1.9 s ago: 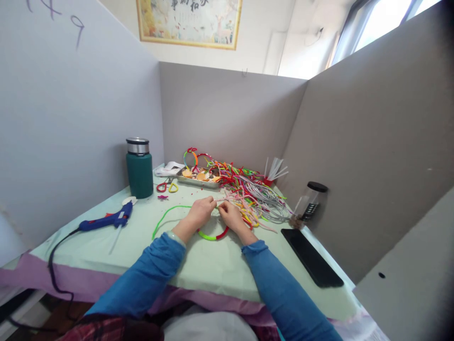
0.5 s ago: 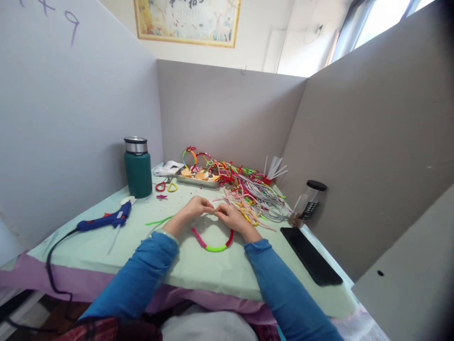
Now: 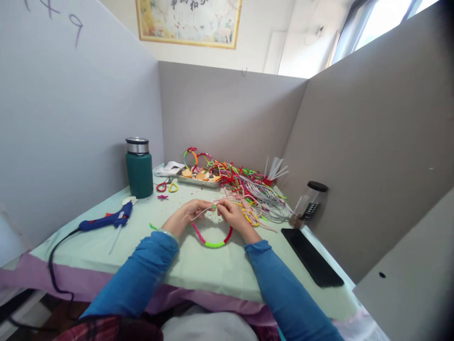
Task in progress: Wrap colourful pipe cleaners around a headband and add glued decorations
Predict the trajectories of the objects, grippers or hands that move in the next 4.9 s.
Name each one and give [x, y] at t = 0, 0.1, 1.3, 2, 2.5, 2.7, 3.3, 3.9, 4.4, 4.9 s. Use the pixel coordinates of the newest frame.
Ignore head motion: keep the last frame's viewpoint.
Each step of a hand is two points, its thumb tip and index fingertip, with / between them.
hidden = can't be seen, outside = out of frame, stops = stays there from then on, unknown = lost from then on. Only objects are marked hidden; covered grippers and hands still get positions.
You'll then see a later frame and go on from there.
headband wrapped in red, green and pink: [221, 244] [221, 244] [218, 239] [210, 233] [210, 233] [210, 233] [209, 233] [213, 231] [217, 228] [220, 223]
green pipe cleaner: [155, 227] [154, 226] [163, 221] [166, 221] [165, 221] [167, 221] [167, 221] [169, 222] [177, 209] [178, 206]
right hand: [219, 206]/[218, 212] [219, 205]/[217, 208] [221, 202]/[219, 202] [218, 204]/[218, 202] [218, 203]/[220, 208] [219, 204]/[221, 209] [218, 203]/[218, 205] [221, 204]/[220, 207] stops

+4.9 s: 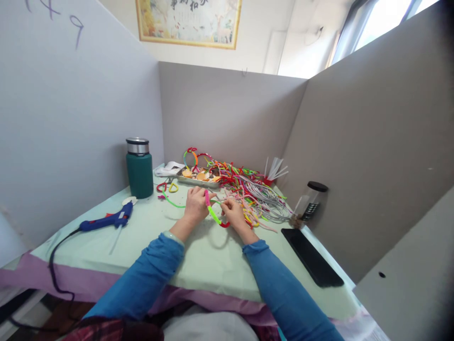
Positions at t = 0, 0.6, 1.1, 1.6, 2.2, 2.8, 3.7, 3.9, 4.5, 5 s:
headband wrapped in red, green and pink: [220, 224] [213, 231] [197, 210] [213, 226] [214, 223] [219, 223] [215, 222] [217, 227] [217, 233] [208, 234]
green pipe cleaner: [178, 207] [184, 203] [193, 188] [234, 173] [220, 174] [220, 200] [222, 194] [247, 193] [248, 193] [251, 198]
left hand: [212, 200]/[214, 196] [221, 203]/[222, 208] [220, 200]/[220, 205] [222, 205]/[219, 211] [214, 204]/[214, 207] [214, 204]/[214, 208] [217, 199]/[215, 202] [217, 201]/[217, 203] [218, 202]/[216, 205] [220, 204]/[216, 207]

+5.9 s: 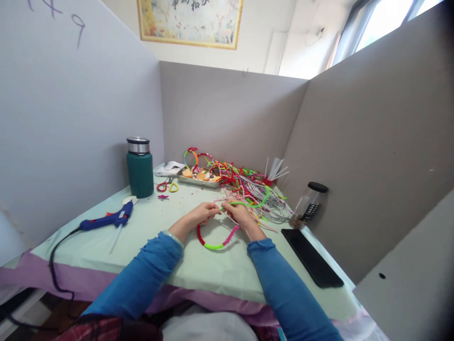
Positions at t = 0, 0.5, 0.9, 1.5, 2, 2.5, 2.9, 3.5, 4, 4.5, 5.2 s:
headband wrapped in red, green and pink: [206, 246] [207, 245] [207, 243] [208, 239] [209, 236] [211, 236] [210, 238] [211, 236] [209, 238] [207, 242] [206, 240]
green pipe cleaner: [255, 207] [249, 203] [244, 212] [244, 210] [244, 210] [243, 218] [240, 232] [237, 222] [226, 200] [247, 205] [247, 207]
left hand: [224, 210]/[218, 213] [221, 208]/[216, 214] [222, 207]/[214, 213] [221, 205]/[216, 209] [220, 203]/[217, 205] [219, 201]/[218, 203] [221, 204]/[221, 205] [217, 200]/[214, 204] [217, 202]/[217, 204] [221, 206]/[221, 208] [221, 209]/[219, 209]
right hand: [223, 203]/[224, 209] [220, 207]/[218, 209] [215, 217]/[215, 217] [223, 216]/[218, 198] [228, 219]/[219, 197] [227, 205]/[220, 205] [221, 209]/[219, 216] [217, 212]/[217, 214] [228, 202]/[224, 202] [222, 204]/[217, 204] [222, 207]/[224, 213]

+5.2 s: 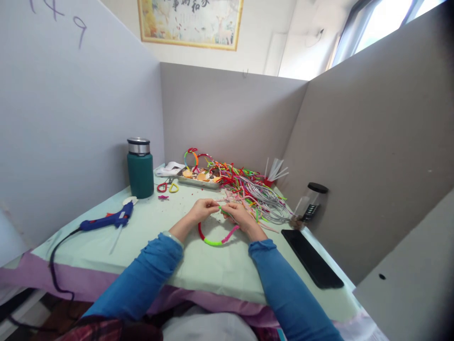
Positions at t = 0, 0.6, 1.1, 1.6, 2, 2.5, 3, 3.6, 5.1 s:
green pipe cleaner: [248, 207] [251, 208] [252, 209] [251, 209] [251, 209] [252, 211] [252, 205] [221, 212] [230, 199]
left hand: [221, 209]/[219, 209] [221, 211]/[220, 210] [221, 211]/[220, 211] [222, 210]/[221, 210] [220, 211]/[220, 211] [219, 212]/[218, 213] [222, 210]/[219, 210] [214, 201]/[212, 203] [221, 209]/[218, 211]
right hand: [222, 207]/[224, 214] [222, 209]/[223, 215] [221, 209]/[223, 215] [221, 209]/[224, 216] [221, 209]/[223, 216] [219, 211]/[223, 217] [221, 210]/[222, 216] [232, 196]/[228, 203] [223, 202]/[226, 207]

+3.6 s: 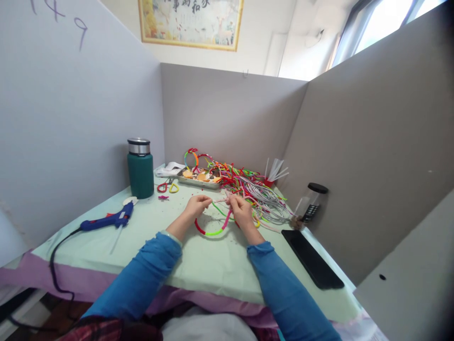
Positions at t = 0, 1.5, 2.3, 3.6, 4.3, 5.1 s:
headband wrapped in red, green and pink: [206, 234] [205, 244] [203, 245] [206, 241] [206, 242] [207, 245]
green pipe cleaner: [221, 212] [230, 199] [243, 196] [235, 230] [228, 237] [247, 200]
left hand: [214, 201]/[212, 203] [221, 209]/[218, 211] [222, 212]/[217, 213] [223, 208]/[220, 208] [222, 207]/[222, 209] [222, 211]/[220, 213]
right hand: [232, 196]/[228, 204] [223, 202]/[226, 207] [220, 206]/[223, 210] [220, 212]/[219, 216] [218, 209]/[217, 211] [226, 201]/[220, 200]

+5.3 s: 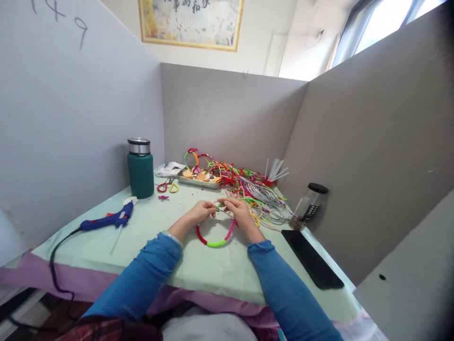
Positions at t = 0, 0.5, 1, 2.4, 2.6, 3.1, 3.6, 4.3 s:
green pipe cleaner: [245, 200] [237, 199] [236, 198] [240, 216] [241, 218] [240, 218] [234, 186] [242, 192]
left hand: [222, 210]/[216, 215] [221, 205]/[217, 212] [218, 203]/[211, 208] [220, 206]/[218, 205] [221, 208]/[221, 206] [221, 204]/[217, 207] [222, 206]/[215, 212] [223, 210]/[216, 215]
right hand: [225, 202]/[219, 201] [220, 208]/[215, 208] [224, 209]/[220, 211] [218, 211]/[217, 213] [221, 209]/[221, 209] [228, 205]/[227, 202] [229, 200]/[225, 203] [226, 202]/[222, 202]

